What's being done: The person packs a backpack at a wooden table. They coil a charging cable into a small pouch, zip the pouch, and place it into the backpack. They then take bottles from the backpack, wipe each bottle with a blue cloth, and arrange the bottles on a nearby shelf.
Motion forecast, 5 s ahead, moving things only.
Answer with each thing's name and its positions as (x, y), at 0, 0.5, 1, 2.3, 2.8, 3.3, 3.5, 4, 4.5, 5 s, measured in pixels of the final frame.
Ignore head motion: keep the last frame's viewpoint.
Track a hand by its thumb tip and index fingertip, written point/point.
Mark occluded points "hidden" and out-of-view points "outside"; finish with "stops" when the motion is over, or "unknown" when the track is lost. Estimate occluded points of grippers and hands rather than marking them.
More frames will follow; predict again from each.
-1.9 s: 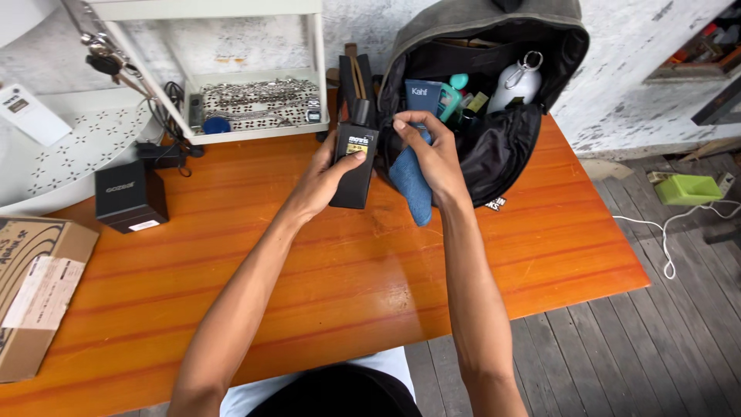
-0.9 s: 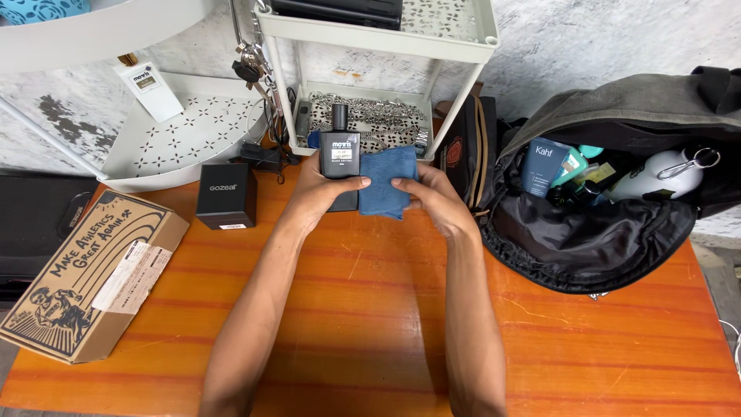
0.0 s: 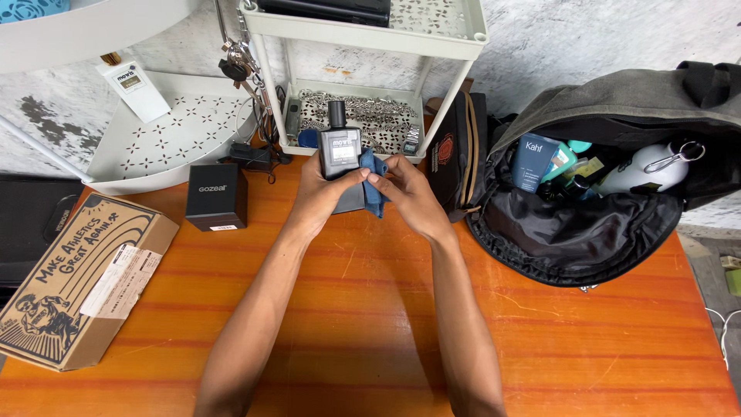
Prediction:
black perfume bottle: (342, 159) (341, 160) (355, 169) (357, 189) (337, 159) (333, 153) (338, 158) (343, 162) (357, 182) (340, 162)
blue cloth: (373, 182) (376, 174) (409, 161) (373, 148) (344, 163) (342, 187) (345, 177) (353, 168) (371, 148) (398, 166)
left hand: (364, 171)/(358, 153) (365, 177)/(355, 151) (330, 149)/(369, 158) (346, 157)/(374, 160) (312, 143)/(347, 146) (306, 140)/(340, 145) (312, 146)/(346, 151) (321, 143)/(359, 147) (338, 155)/(366, 156) (312, 139)/(354, 150)
right hand: (373, 178)/(375, 176) (382, 170)/(389, 176) (421, 151)/(417, 146) (357, 176)/(352, 142) (346, 196)/(329, 167) (350, 227)/(321, 206) (356, 212)/(327, 185) (356, 207)/(334, 177) (365, 183)/(351, 149) (407, 165)/(399, 143)

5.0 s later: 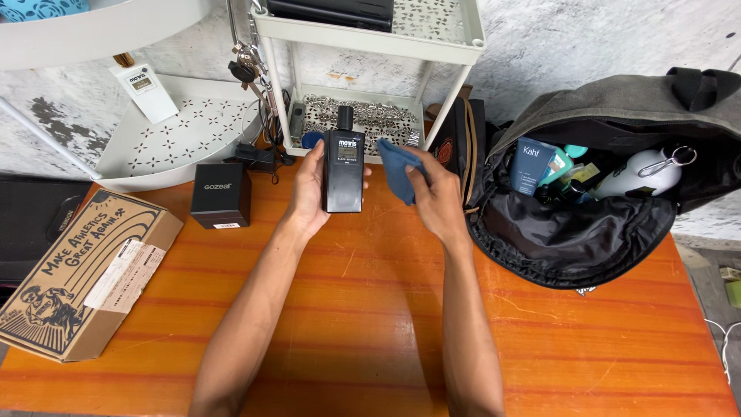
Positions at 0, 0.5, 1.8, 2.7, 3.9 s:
black perfume bottle: (344, 164) (352, 162) (354, 178) (341, 163) (327, 168)
blue cloth: (399, 169) (356, 171) (409, 154) (349, 189) (371, 217)
left hand: (318, 142)/(358, 153) (325, 149)/(360, 155) (346, 150)/(360, 152) (296, 131)/(342, 142) (304, 133)/(332, 143)
right hand: (408, 168)/(401, 147) (350, 203)/(341, 178) (420, 140)/(428, 117) (346, 219)/(331, 203) (379, 220)/(370, 206)

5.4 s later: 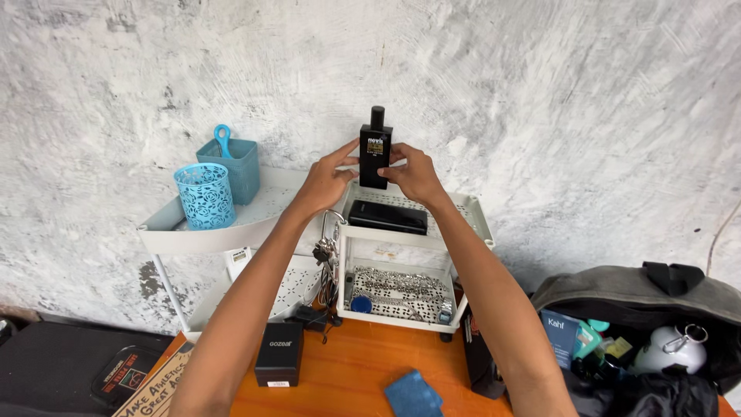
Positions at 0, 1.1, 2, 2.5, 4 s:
white perfume bottle with gold cap: (240, 262) (240, 262) (241, 270) (243, 282) (402, 169)
left hand: (354, 172)/(360, 134) (329, 204)/(334, 189) (234, 291)/(223, 266) (241, 295)/(238, 281) (384, 197)/(376, 187)
right hand: (381, 172)/(387, 152) (364, 176)/(366, 172) (243, 272)/(244, 249) (250, 292)/(244, 272) (403, 174)/(422, 159)

